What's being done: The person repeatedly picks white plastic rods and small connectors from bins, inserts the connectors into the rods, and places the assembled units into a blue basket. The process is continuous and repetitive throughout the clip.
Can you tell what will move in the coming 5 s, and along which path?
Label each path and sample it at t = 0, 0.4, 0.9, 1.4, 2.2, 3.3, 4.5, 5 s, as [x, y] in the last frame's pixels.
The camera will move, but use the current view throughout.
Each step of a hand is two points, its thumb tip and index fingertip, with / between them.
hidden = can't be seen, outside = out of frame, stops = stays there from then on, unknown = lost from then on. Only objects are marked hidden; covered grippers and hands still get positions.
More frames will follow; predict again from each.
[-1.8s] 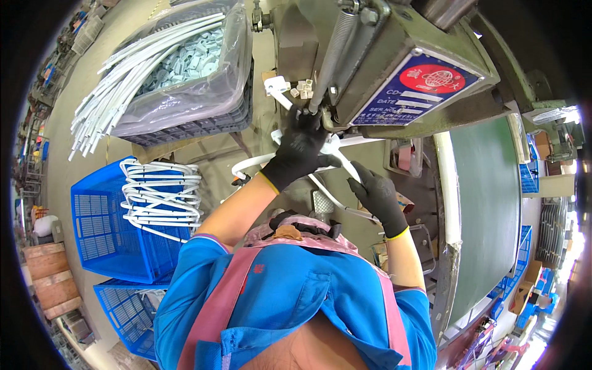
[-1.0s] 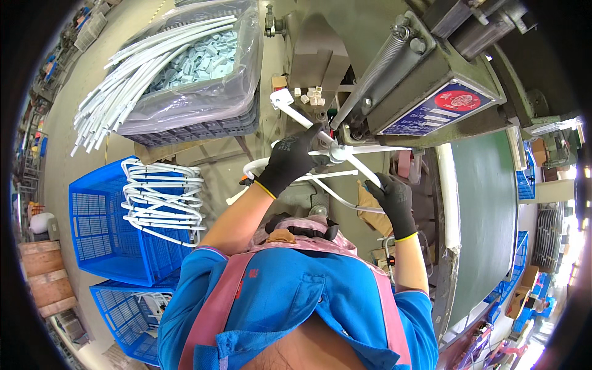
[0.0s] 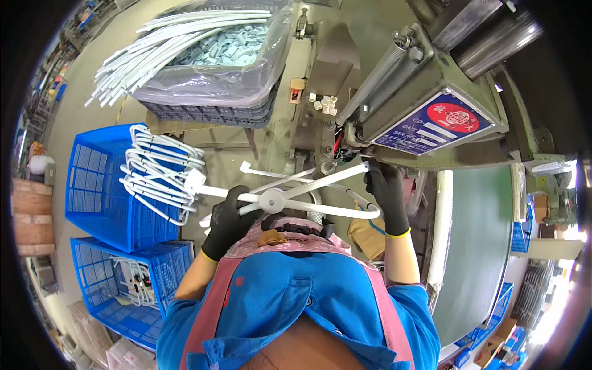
white folding tube frame: [278, 198] [268, 208] [261, 204] [264, 197] [269, 203] [253, 194] [256, 188] [256, 187]
curved white rod: hidden hidden hidden hidden [182, 38] [192, 128] [283, 178] [286, 180]
left hand: [260, 214]/[246, 193] [252, 226]/[234, 210] [243, 223]/[231, 202] [247, 209]/[236, 180] [191, 44]/[187, 36] [196, 139]/[206, 119] [177, 160]/[177, 156] [178, 156]/[187, 149]
right hand: [372, 163]/[366, 169] [344, 156]/[343, 160] [346, 159]/[342, 170] [352, 163]/[345, 162] [351, 173]/[344, 173] [286, 196]/[283, 179] [380, 219]/[384, 211] [383, 217]/[387, 204]

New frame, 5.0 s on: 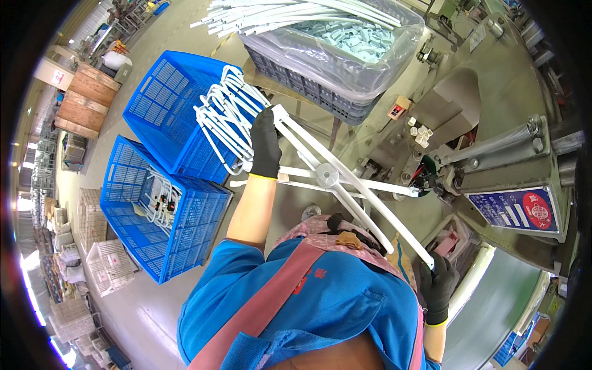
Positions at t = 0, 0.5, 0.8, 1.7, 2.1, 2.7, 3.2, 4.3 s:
white folding tube frame: [327, 177] [323, 182] [328, 188] [325, 185] [329, 182] [337, 168] [336, 168] [350, 200]
curved white rod: [361, 185] [347, 175] [354, 165] [361, 164] [362, 161] [355, 166] [356, 165] [359, 213]
left hand: [268, 113]/[278, 111] [265, 117]/[276, 121] [292, 129]/[278, 110] [343, 157]/[344, 149] [320, 147]/[322, 130] [297, 157]/[324, 137] [297, 158]/[323, 138] [311, 135]/[312, 125]
right hand: [424, 262]/[433, 253] [400, 235]/[404, 227] [406, 208]/[416, 190] [408, 200]/[410, 184] [388, 265]/[393, 245] [409, 198]/[410, 193] [409, 197]/[411, 194] [397, 272]/[400, 263]

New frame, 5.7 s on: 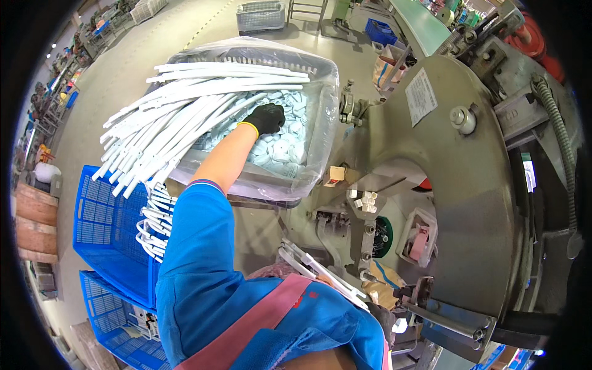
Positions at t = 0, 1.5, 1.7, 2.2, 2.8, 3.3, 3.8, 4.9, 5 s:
white folding tube frame: [328, 277] [366, 305] [365, 297] [338, 273] [342, 273] [345, 272] [347, 276] [366, 276] [368, 274]
curved white rod: [328, 278] [362, 309] [361, 301] [336, 277] [335, 283] [338, 284] [341, 285] [369, 292] [369, 291]
left hand: [277, 125]/[280, 124] [372, 276]/[378, 260] [364, 278]/[369, 264] [293, 264]/[292, 253] [300, 250]/[296, 253] [294, 248]/[292, 247] [318, 272]/[306, 259] [376, 297]/[371, 276] [377, 293]/[374, 273]
right hand: [360, 315]/[367, 304] [395, 309]/[393, 296] [393, 303]/[392, 289] [388, 281]/[388, 267] [385, 279]/[387, 260] [398, 272]/[389, 257] [385, 278]/[388, 260] [377, 279]/[386, 255] [377, 279]/[386, 255]

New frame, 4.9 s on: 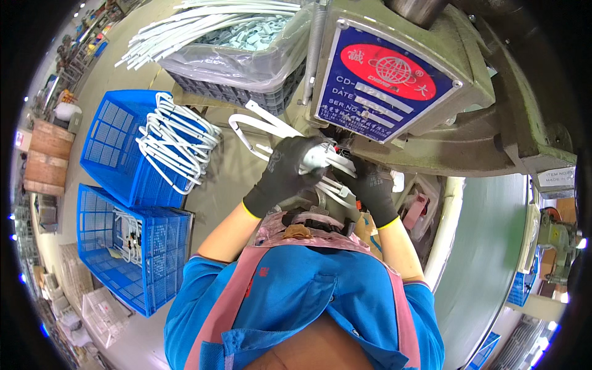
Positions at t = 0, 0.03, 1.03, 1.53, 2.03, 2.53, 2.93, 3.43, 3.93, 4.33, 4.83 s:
white folding tube frame: [324, 169] [326, 168] [325, 167] [312, 155] [310, 153] [310, 187] [337, 212] [339, 215] [343, 219] [337, 221] [337, 216]
curved white rod: [326, 191] [326, 190] [318, 184] [291, 165] [291, 166] [304, 187] [321, 204] [318, 209] [328, 213] [315, 210] [315, 208]
round white plastic connector cap: [316, 156] [319, 153] [329, 157] [335, 159] [332, 158] [335, 224] [352, 249] [357, 249] [360, 252] [354, 250] [366, 248]
left hand: [324, 180]/[321, 154] [326, 176]/[325, 149] [322, 165]/[329, 144] [268, 97]/[271, 102] [268, 95]/[271, 99] [283, 124]/[292, 127] [330, 143]/[326, 152] [329, 143]/[324, 155] [334, 143]/[325, 156] [327, 152]/[323, 158] [268, 127]/[269, 121]
right hand: [336, 175]/[350, 152] [335, 176]/[349, 152] [337, 179]/[355, 163] [342, 179]/[359, 175] [344, 179]/[362, 177] [333, 240]/[348, 228] [344, 260]/[360, 252] [357, 263]/[365, 260] [355, 266]/[367, 261] [350, 265]/[361, 259] [354, 255]/[367, 248]

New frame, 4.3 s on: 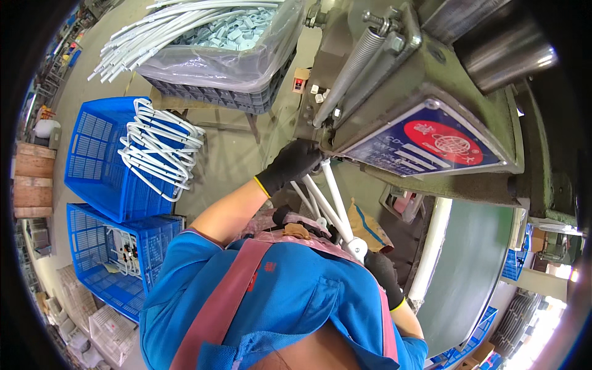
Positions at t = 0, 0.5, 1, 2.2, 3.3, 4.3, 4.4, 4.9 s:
white folding tube frame: [337, 222] [335, 215] [333, 218] [363, 209] [369, 203] [358, 214] stops
curved white rod: [314, 213] [312, 208] [310, 210] [353, 221] [349, 207] [344, 222] stops
curved white rod: hidden hidden [165, 43] [345, 212] [354, 190] [376, 193] [379, 189] [384, 196]
round white plastic connector cap: [356, 249] [366, 244] [366, 247] hidden [378, 204] hidden hidden [375, 232]
left hand: [322, 154]/[319, 160] [259, 132]/[260, 125] [154, 60]/[152, 55] [245, 241]/[241, 222] [256, 191]/[263, 176] [311, 166]/[318, 147] [313, 159]/[327, 143] [321, 158]/[334, 144]
right hand: [353, 262]/[362, 255] [355, 252]/[367, 243] [351, 257]/[366, 243] [397, 199]/[386, 195] [439, 198]/[436, 195] [350, 187]/[350, 166] [356, 183]/[355, 164] [358, 181]/[358, 174]

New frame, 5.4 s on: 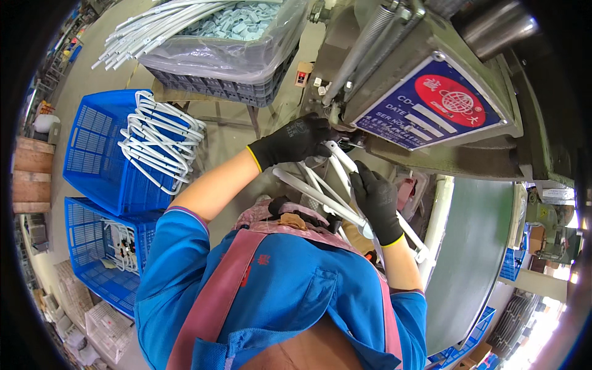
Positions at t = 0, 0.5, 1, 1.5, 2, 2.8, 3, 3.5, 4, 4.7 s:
white folding tube frame: [356, 216] [350, 213] [350, 204] [352, 200] [341, 219] [509, 190] [509, 190] hidden hidden hidden
curved white rod: [333, 215] [325, 216] [325, 206] [324, 206] [341, 199] hidden hidden hidden hidden hidden
curved white rod: [377, 194] [369, 191] [367, 197] [370, 196] [328, 217] hidden hidden hidden hidden hidden
round white plastic connector cap: [370, 229] [366, 230] [372, 227] [375, 227] [345, 231] hidden hidden hidden hidden hidden
left hand: [328, 160]/[338, 140] [317, 153]/[331, 124] [315, 142]/[332, 122] [314, 136]/[330, 127] [246, 208]/[264, 187] [310, 229]/[307, 220] [240, 267]/[233, 265] [229, 295]/[226, 294] [171, 272]/[171, 272] [143, 238]/[137, 241]
right hand: [354, 177]/[357, 164] [354, 233]/[383, 195] [376, 237]/[387, 215] [375, 235]/[388, 212] [358, 231]/[355, 211] [461, 181]/[472, 166] [381, 201]/[381, 186] [255, 231]/[249, 220] [200, 227]/[200, 218] [135, 215]/[136, 202]

